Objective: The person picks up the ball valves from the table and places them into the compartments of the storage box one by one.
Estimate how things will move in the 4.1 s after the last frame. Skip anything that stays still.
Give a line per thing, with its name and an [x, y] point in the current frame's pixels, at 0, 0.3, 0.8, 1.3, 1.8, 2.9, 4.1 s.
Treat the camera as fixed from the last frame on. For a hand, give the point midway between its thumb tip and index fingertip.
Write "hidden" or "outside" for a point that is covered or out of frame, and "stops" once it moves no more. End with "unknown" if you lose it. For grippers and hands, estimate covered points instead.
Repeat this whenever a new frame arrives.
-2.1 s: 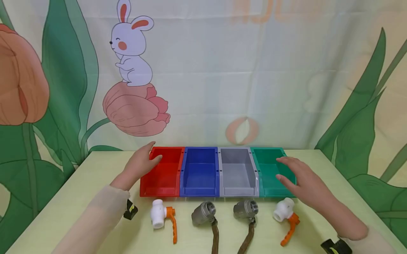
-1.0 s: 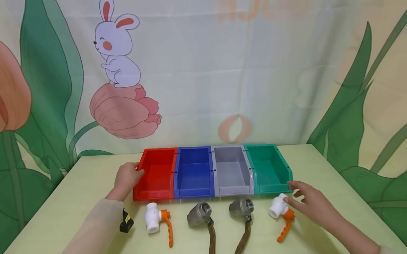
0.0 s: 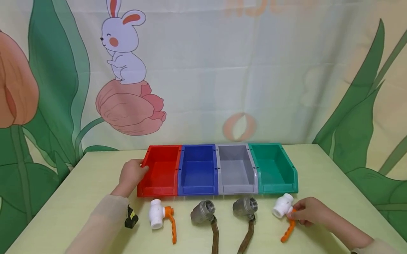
white plastic ball valve with orange handle: [286, 207] [285, 208] [285, 208] [288, 195] [289, 173] [275, 149] [266, 161]
right hand: [276, 205] [276, 205] [274, 203] [277, 193] [279, 173] [267, 151] [260, 161]

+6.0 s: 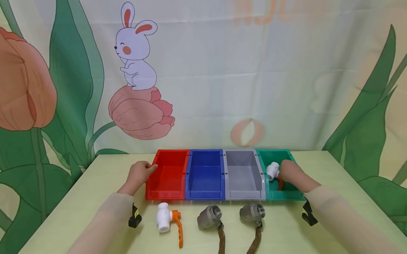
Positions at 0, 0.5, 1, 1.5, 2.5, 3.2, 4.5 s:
metal ball valve with brown handle: [254, 214] [254, 214] [253, 214] [254, 214] [254, 214] [258, 195] [244, 159]
right hand: [269, 170] [261, 193] [248, 207] [246, 211] [246, 210] [250, 192] [238, 156]

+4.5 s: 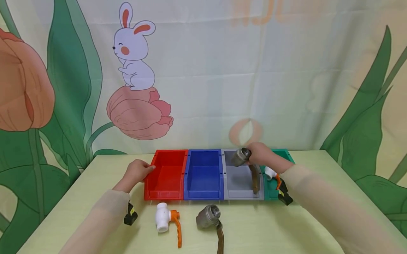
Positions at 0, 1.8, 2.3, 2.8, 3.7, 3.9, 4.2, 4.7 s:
metal ball valve with brown handle: [242, 159] [235, 169] stops
right hand: [237, 156] [234, 166] [233, 167] [238, 158] [219, 187] [215, 200] [213, 208] [209, 214]

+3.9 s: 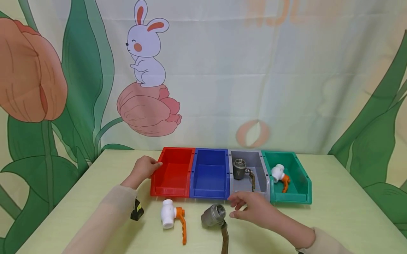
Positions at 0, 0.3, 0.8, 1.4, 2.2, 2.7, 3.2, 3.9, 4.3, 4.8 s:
metal ball valve with brown handle: [215, 217] [215, 217] [215, 217] [216, 217] [216, 218] [219, 207] [223, 171] [210, 158] [208, 163] [208, 167]
right hand: [221, 200] [218, 208] [214, 213] [213, 213] [214, 213] [216, 204] [219, 172] [210, 161] [208, 164] [206, 166]

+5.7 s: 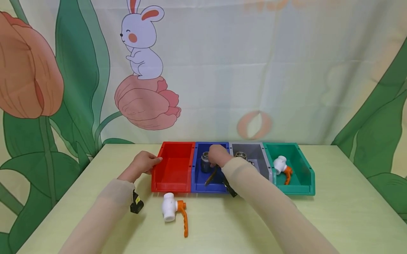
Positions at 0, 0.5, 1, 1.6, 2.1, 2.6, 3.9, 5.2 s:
white plastic ball valve with orange handle: [172, 207] [172, 207] [172, 207] [172, 207] [172, 207] [172, 207] [171, 206] [179, 167]
right hand: [208, 160] [207, 160] [207, 158] [206, 173] [192, 197] [179, 198] [179, 199] [185, 166]

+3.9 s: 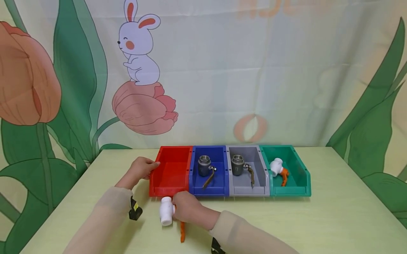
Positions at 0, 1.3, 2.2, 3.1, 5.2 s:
white plastic ball valve with orange handle: [169, 211] [176, 171] [174, 154] [170, 171] [173, 175]
right hand: [177, 204] [182, 170] [177, 150] [170, 159] unknown

